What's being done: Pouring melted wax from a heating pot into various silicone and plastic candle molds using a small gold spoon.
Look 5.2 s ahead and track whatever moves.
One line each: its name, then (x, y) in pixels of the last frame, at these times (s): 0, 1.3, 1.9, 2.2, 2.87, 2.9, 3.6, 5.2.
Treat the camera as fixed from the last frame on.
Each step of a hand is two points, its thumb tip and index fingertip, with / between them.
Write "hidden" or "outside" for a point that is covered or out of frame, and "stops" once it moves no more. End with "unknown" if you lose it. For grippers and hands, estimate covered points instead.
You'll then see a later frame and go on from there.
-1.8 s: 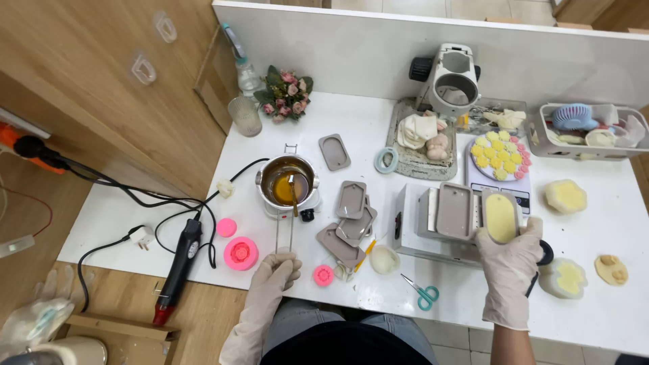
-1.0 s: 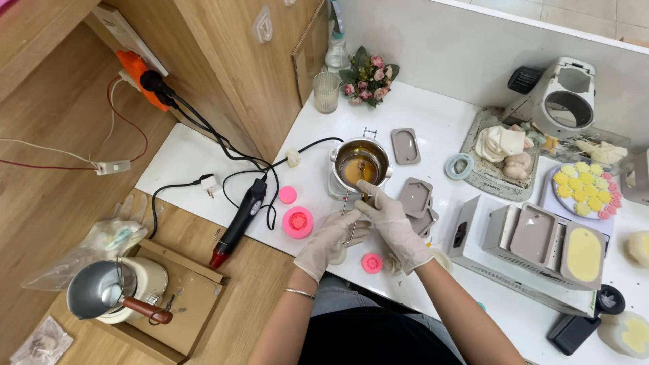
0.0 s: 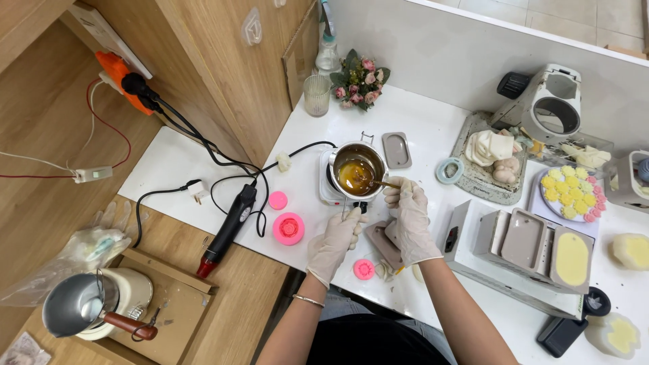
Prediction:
small gold spoon: (379, 182) (447, 196) (572, 254) (574, 248) (380, 184) (372, 182) (378, 173) (378, 173)
stack of gray silicone molds: (412, 208) (412, 208) (412, 208) (412, 208) (412, 208) (412, 208) (415, 210) (436, 140)
left hand: (357, 210)/(364, 221) (334, 204)/(351, 213) (319, 235)/(313, 226) (412, 243)/(407, 233) (388, 211)/(386, 202) (382, 208)/(379, 200) (403, 212)/(395, 209) (443, 142)/(422, 130)
right hand: (405, 180)/(389, 182) (503, 205)/(469, 200) (629, 279)/(597, 268) (613, 277)/(589, 262) (396, 183)/(387, 185) (391, 187)/(382, 188) (414, 228)/(413, 240) unknown

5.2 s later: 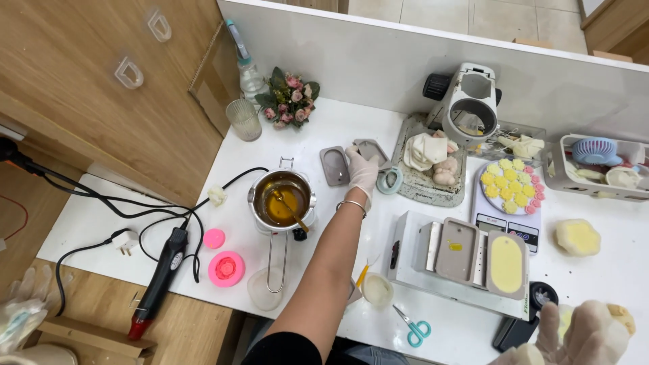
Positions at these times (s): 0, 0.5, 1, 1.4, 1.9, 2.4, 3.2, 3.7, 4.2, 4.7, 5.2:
small gold spoon: (290, 210) (290, 210) (290, 210) (290, 210) (290, 210) (292, 206) (301, 204) (308, 206) (333, 213) (415, 220) (498, 259)
stack of gray silicone molds: (371, 155) (360, 168) stops
gray rectangular silicone mold: hidden (330, 271) (354, 219) (372, 157) (374, 163) stops
left hand: (377, 157)/(356, 147) (377, 295)/(366, 266) (370, 233)/(373, 221) (389, 181)/(390, 175) (341, 271)/(335, 263) (278, 232)/(273, 225) (304, 248)/(307, 248) (304, 250)/(306, 248) stops

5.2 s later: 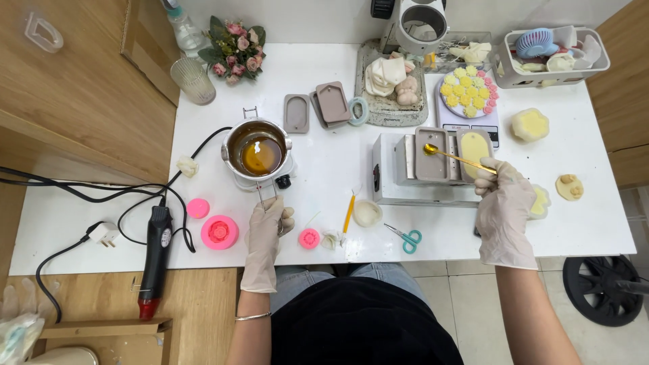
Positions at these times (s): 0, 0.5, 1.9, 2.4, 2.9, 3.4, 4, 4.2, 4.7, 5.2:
small gold spoon: (459, 159) (460, 152) (295, 141) (434, 144) (457, 149) (438, 141) (278, 152) (273, 154) (309, 136) (445, 134)
right hand: (503, 162)/(488, 161) (501, 158)/(487, 156) (334, 125)/(320, 134) (474, 144)/(459, 146) (501, 153)/(484, 153) (449, 145)/(443, 143) (296, 141)/(286, 146) (298, 139)/(288, 145) (344, 125)/(330, 132) (483, 135)/(470, 135)

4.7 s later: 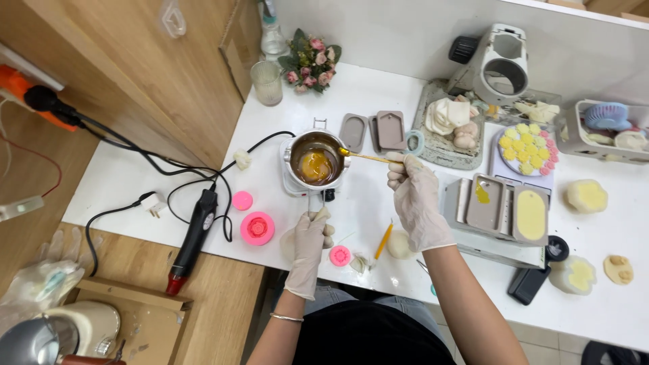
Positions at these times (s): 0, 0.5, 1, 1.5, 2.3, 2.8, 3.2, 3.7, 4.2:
small gold spoon: (371, 157) (507, 185) (509, 194) (512, 186) (333, 165) (364, 158) (473, 172) (505, 202) (504, 200)
right hand: (407, 154)/(391, 158) (548, 194)/(534, 192) (553, 201)/(541, 202) (562, 200)/(544, 199) (358, 155)/(349, 160) (402, 155)/(386, 160) (513, 181)/(495, 179) (549, 218)/(533, 213) (548, 215)/(533, 211)

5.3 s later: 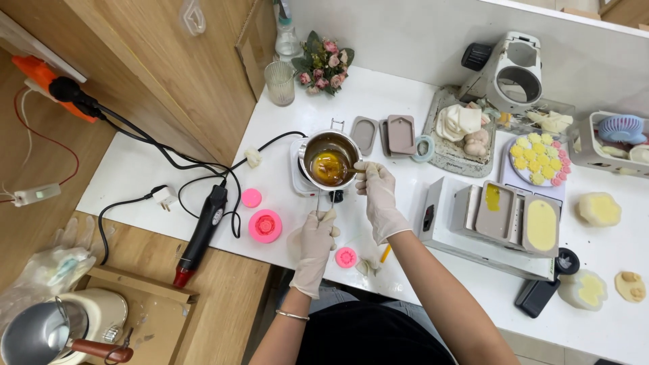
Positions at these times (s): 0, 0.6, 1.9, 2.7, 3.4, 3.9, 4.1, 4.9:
small gold spoon: (351, 170) (373, 166) (535, 212) (548, 207) (354, 166) (349, 164) (355, 165) (402, 171)
right hand: (369, 164)/(358, 166) (408, 165)/(392, 167) (582, 227)/(565, 224) (599, 209)/(571, 213) (380, 161)/(368, 164) (379, 154)/(363, 161) (389, 157)/(373, 163) (444, 167)/(424, 172)

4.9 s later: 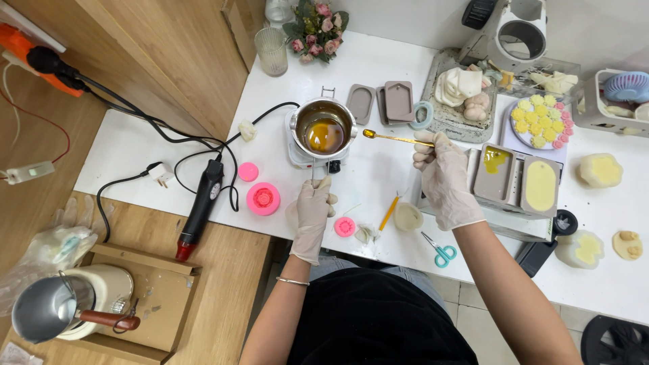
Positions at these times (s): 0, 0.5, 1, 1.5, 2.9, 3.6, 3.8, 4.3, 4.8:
small gold spoon: (398, 139) (506, 162) (524, 179) (534, 171) (349, 134) (475, 153) (511, 171) (521, 179) (522, 178)
right hand: (442, 132)/(420, 139) (556, 168)/(535, 168) (585, 191)/(561, 190) (576, 179)/(560, 179) (386, 125)/(370, 132) (525, 156)/(502, 156) (562, 177)/(542, 174) (573, 187)/(552, 186) (568, 182)/(548, 183)

